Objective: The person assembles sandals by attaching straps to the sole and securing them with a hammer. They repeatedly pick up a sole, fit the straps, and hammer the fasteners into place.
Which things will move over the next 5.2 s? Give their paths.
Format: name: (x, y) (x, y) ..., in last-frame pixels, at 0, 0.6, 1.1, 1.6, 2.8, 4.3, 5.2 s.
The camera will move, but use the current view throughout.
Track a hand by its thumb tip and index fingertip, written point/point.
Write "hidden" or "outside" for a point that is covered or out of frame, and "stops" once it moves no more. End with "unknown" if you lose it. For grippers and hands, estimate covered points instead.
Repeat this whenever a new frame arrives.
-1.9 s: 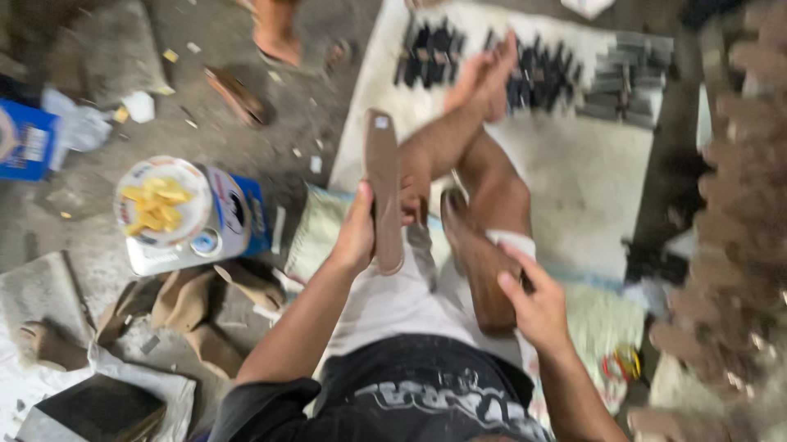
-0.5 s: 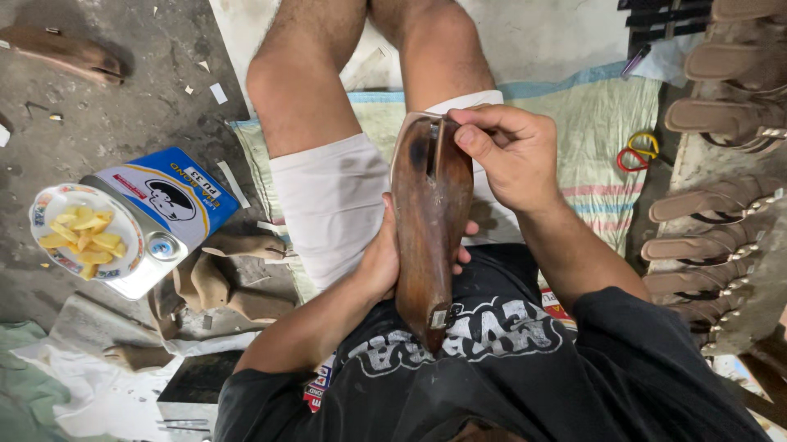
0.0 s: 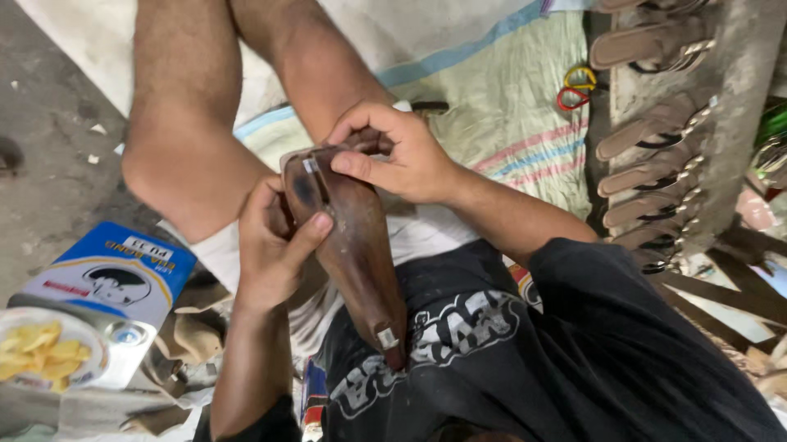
dark wooden shoe last: (349, 252) (282, 187) (300, 195) (325, 294) (319, 340) stops
tan sandal sole: (293, 172) (270, 119) (279, 119) (280, 191) (264, 243) (277, 255) (286, 258)
tan three-strap upper with pearl studs: hidden hidden outside (478, 104) (316, 331) (334, 345) (332, 350)
left hand: (318, 220)/(303, 193) (272, 170)/(258, 155) (292, 176)/(272, 156) (300, 257)/(277, 222) (295, 309)/(266, 251) (274, 329)/(273, 273) (266, 343)/(263, 279)
right hand: (341, 151)/(337, 128) outside outside (516, 96)/(538, 87) (324, 315)/(309, 284) (353, 302)/(374, 283) (355, 302)/(377, 285)

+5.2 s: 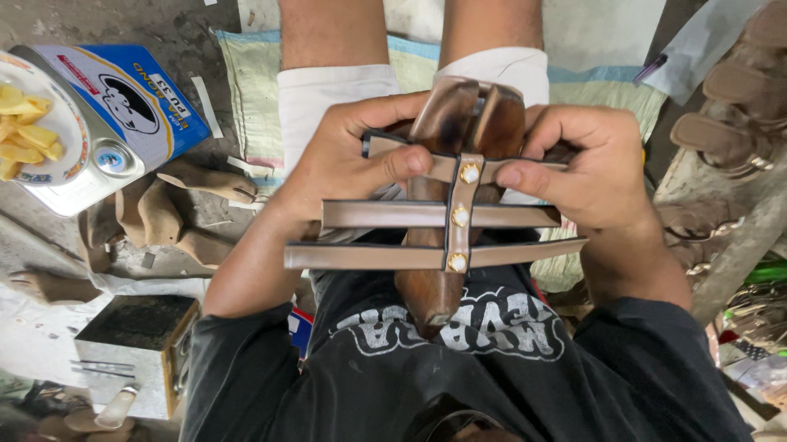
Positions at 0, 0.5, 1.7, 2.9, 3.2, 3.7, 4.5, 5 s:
dark wooden shoe last: (453, 203) (474, 201) (440, 118) (426, 191) (415, 224) (422, 257) (448, 187) (457, 176)
tan sandal sole: (482, 90) (490, 93) hidden (429, 83) (409, 119) (421, 188) (432, 75) hidden
tan three-strap upper with pearl studs: (461, 214) (504, 214) (458, 117) (414, 218) (395, 251) (392, 294) (474, 189) (471, 165)
left hand: (427, 161)/(440, 104) (431, 128)/(435, 129) (404, 82)/(399, 72) (412, 185)/(436, 122) (386, 226)/(415, 150) (381, 279)/(430, 196) (407, 151)/(427, 121) (410, 240)/(426, 157)
right hand: (509, 176)/(530, 174) (550, 167)/(567, 166) (494, 64)/(518, 62) (522, 169)/(530, 161) (499, 186)/(505, 177) (494, 229)/(458, 182) (575, 185)/(561, 170) (531, 210)/(538, 161)

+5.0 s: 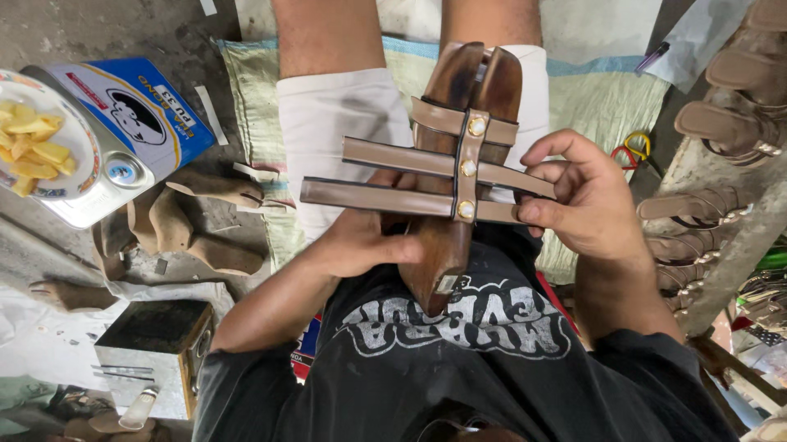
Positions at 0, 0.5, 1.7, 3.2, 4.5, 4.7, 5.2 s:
dark wooden shoe last: (455, 178) (426, 172) (410, 194) (517, 242) (411, 174) (412, 188) (468, 189)
tan sandal sole: hidden hidden (463, 155) (495, 214) (454, 131) (465, 155) (477, 94)
tan three-strap upper with pearl studs: (469, 167) (412, 157) (373, 174) (561, 230) (381, 181) (382, 203) (490, 186)
left hand: (412, 241)/(425, 160) (379, 186)/(412, 178) (353, 198)/(408, 198) (457, 242)/(456, 250) (356, 144)/(415, 146) (370, 154)/(426, 157) (420, 163)/(449, 158)
right hand: (528, 209)/(534, 160) (493, 217)/(500, 179) (449, 252)/(454, 210) (629, 155)/(604, 150) (487, 203)/(488, 189) (467, 217)/(459, 141) (539, 99)/(498, 73)

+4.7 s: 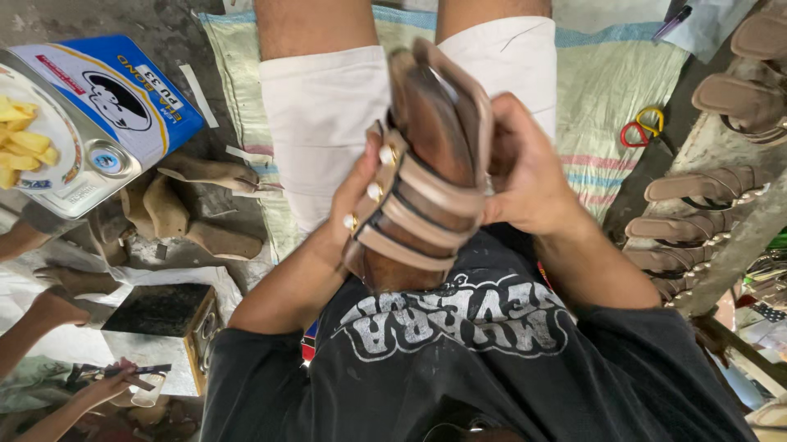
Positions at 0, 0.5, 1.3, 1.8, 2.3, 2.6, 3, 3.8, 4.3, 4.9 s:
dark wooden shoe last: (416, 178) (478, 182) (501, 272) (259, 148) (45, 39) outside hidden hidden hidden hidden
tan sandal sole: (473, 141) (489, 73) (542, 214) outside outside outside outside outside outside (393, 21)
tan three-strap upper with pearl studs: (384, 194) (503, 178) (521, 245) outside outside outside (3, 322) (20, 335) outside outside
left hand: (369, 139)/(430, 142) (425, 153)/(457, 145) (513, 219)/(536, 185) outside outside outside outside outside outside (348, 70)/(318, 19)
right hand: (477, 212)/(468, 126) (566, 81)/(514, 47) outside/(620, 132) (521, 31)/(522, 50) outside outside outside outside outside outside

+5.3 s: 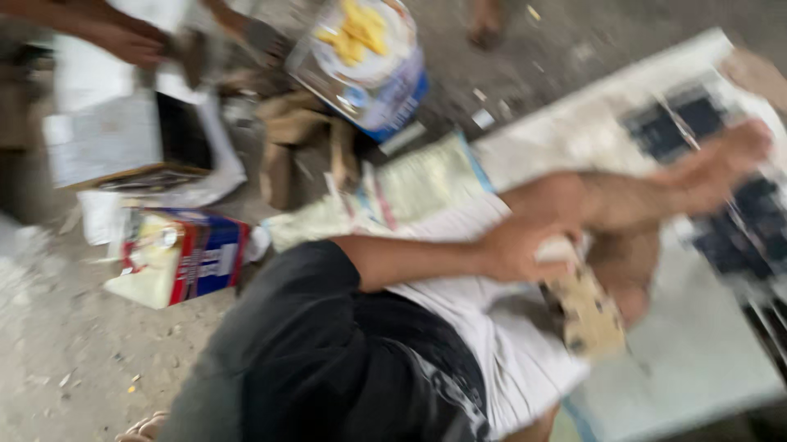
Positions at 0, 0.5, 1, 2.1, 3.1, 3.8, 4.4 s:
tan sandal sole: (582, 301) (542, 271) (545, 275) (545, 284) (541, 301) (547, 310) (555, 312)
tan three-strap upper with pearl studs: (596, 307) (552, 306) (553, 312) (553, 320) (575, 327) (588, 325) (596, 326)
wooden-handled hammer: hidden (522, 435) (556, 387) outside (572, 364) outside (544, 349)
left hand: (568, 272)/(577, 242) (547, 234)/(551, 219) (542, 241)/(547, 224) (542, 247)/(548, 231) (535, 271)/(543, 253) (540, 276)/(549, 257) (549, 276)/(556, 257)
right hand: (594, 339)/(605, 340) outside (528, 400)/(562, 391) (546, 436)/outside (550, 398)/(586, 396) (532, 393)/(566, 377) (512, 380)/(530, 366)

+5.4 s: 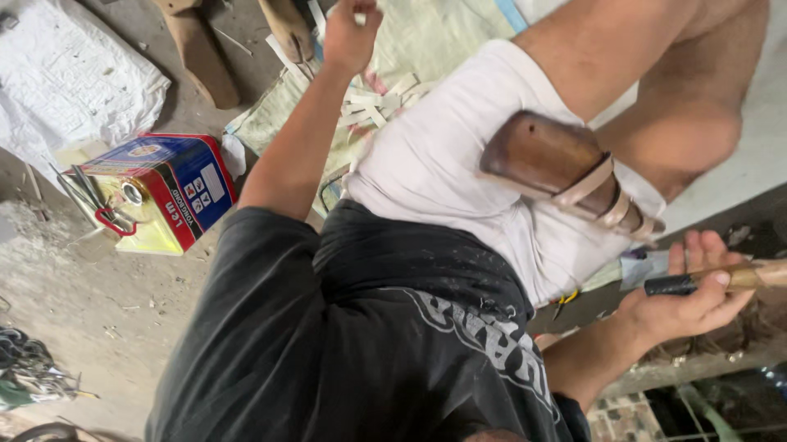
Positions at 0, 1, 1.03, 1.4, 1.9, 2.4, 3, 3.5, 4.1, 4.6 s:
dark wooden shoe last: (559, 169) (559, 169) (559, 169) (559, 169) (559, 169) (559, 182) (581, 179) (583, 147) (594, 183) (604, 217)
tan sandal sole: (553, 203) (553, 203) (553, 203) (553, 203) (553, 203) (538, 201) (556, 188) (569, 171) (553, 159) (618, 186)
tan three-strap upper with pearl studs: (609, 203) (609, 203) (609, 203) (609, 203) (609, 203) (589, 210) (607, 198) (620, 177) (617, 175) (620, 229)
wooden-handled hammer: (732, 279) (732, 283) (715, 280) (698, 305) (687, 338) (694, 325) (662, 257) (551, 240) (586, 259) (562, 230)
white strip: hidden outside outside (559, 232) (575, 266) (559, 245) (568, 212) (586, 190) (591, 191) hidden
right hand: (721, 275)/(740, 261) (668, 261)/(686, 258) (657, 257)/(678, 254) (619, 275)/(653, 270) (593, 291)/(641, 301) (604, 287)/(638, 297) (592, 243)/(624, 248) (534, 257)/(522, 244) (578, 275)/(548, 255) (573, 208)/(555, 212)

